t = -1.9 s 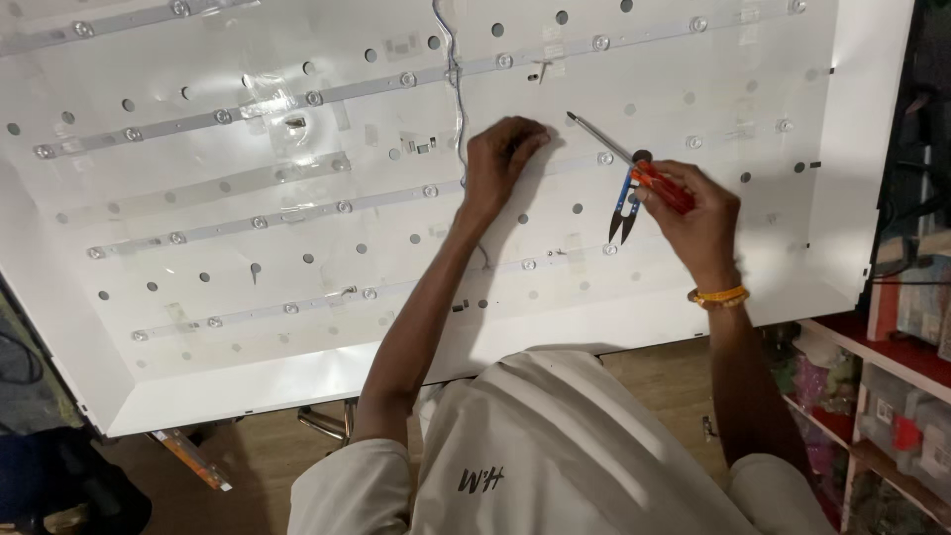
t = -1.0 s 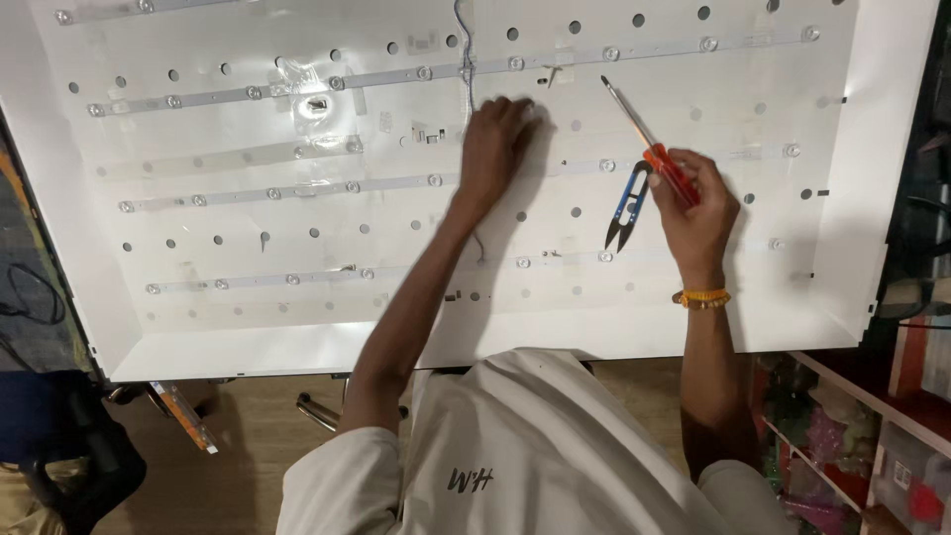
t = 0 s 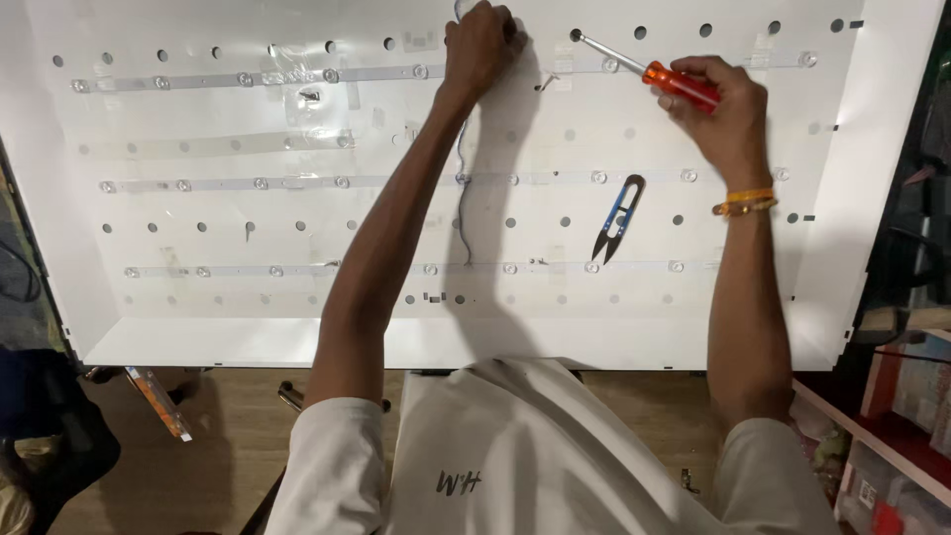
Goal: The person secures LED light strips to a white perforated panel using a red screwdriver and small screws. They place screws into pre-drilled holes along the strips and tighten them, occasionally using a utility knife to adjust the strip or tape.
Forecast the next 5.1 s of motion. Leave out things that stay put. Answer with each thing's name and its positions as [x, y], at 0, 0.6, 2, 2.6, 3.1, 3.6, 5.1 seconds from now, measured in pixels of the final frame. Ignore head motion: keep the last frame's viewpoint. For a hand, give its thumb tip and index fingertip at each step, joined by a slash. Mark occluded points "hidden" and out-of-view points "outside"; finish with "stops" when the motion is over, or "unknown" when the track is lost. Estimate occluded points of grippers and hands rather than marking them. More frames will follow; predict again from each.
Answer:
red-handled screwdriver: [654, 74] [646, 27] [751, 37] [669, 135] [648, 168] [665, 191] [691, 143]
small screw: [581, 37] [576, 34] hidden [592, 71] [592, 88] [614, 107] [604, 113]
left hand: [519, 37]/[506, 39] [507, 37]/[506, 36] [515, 52]/[522, 8] [554, 114]/[551, 44] [535, 122]/[547, 64] [560, 122]/[575, 68] [566, 124]/[566, 126]
right hand: [663, 100]/[678, 67] [670, 39]/[672, 15] [785, 52]/[788, 56] [690, 147]/[687, 136] [668, 176]/[665, 169] [676, 213]/[694, 204] [742, 146]/[785, 138]

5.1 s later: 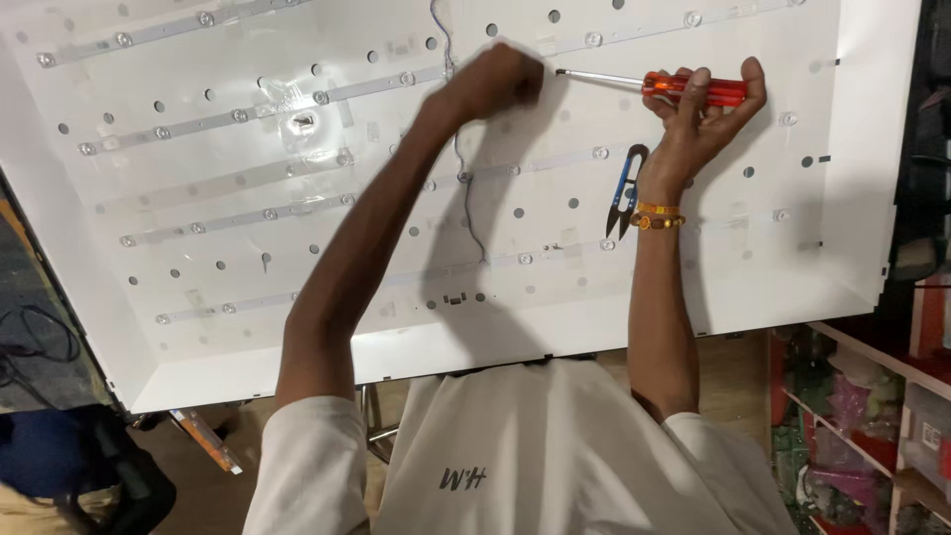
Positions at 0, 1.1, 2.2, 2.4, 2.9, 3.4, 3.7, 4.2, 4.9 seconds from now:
red-handled screwdriver: [652, 83] [626, 64] [572, 61] [574, 65] [621, 40] [592, 57] [582, 60] [678, 55] [636, 92]
small screw: [560, 71] [536, 70] hidden hidden [525, 64] [529, 71] stops
left hand: [529, 91]/[530, 94] [497, 67]/[491, 44] [501, 60]/[494, 43] [497, 58]/[489, 43] [496, 55]/[486, 37] [501, 59]/[493, 42] [500, 57]/[493, 42] [497, 57]/[490, 40] [518, 70]/[508, 32]
right hand: [701, 75]/[746, 58] [673, 49]/[717, 26] [595, 29]/[617, 43] [601, 29]/[621, 45] [672, 7]/[687, 6] [623, 17]/[636, 35] [619, 31]/[633, 39] [748, 32]/[732, 48] [705, 60]/[701, 78]

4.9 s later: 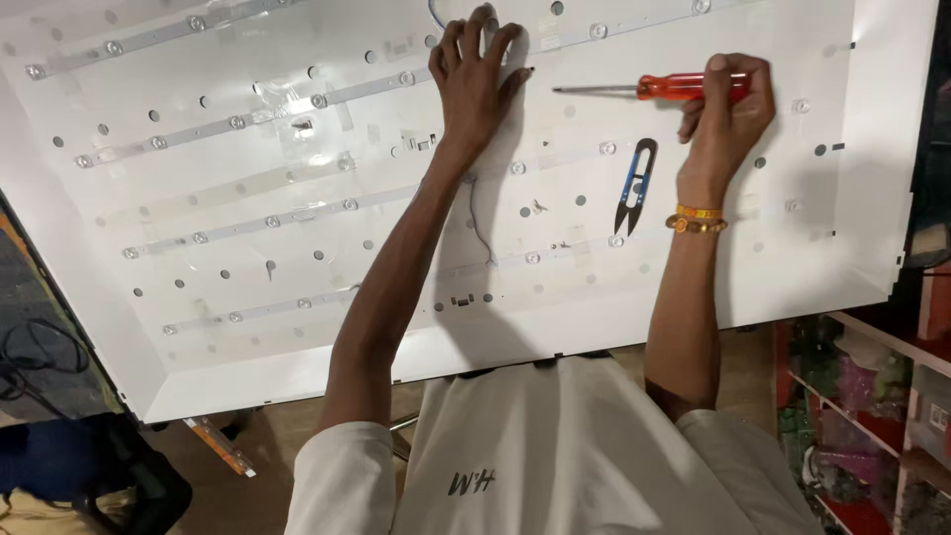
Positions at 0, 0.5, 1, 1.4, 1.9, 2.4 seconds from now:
red-handled screwdriver: [648, 89] [618, 53] [581, 60] [589, 55] [604, 51] [622, 44]
left hand: [524, 69]/[512, 31] [501, 61]/[496, 42] stops
right hand: [720, 54]/[716, 72] [679, 12]/[682, 37] [623, 30]/[620, 34] [642, 18]/[635, 40] outside/[666, 21] outside/[708, 2]

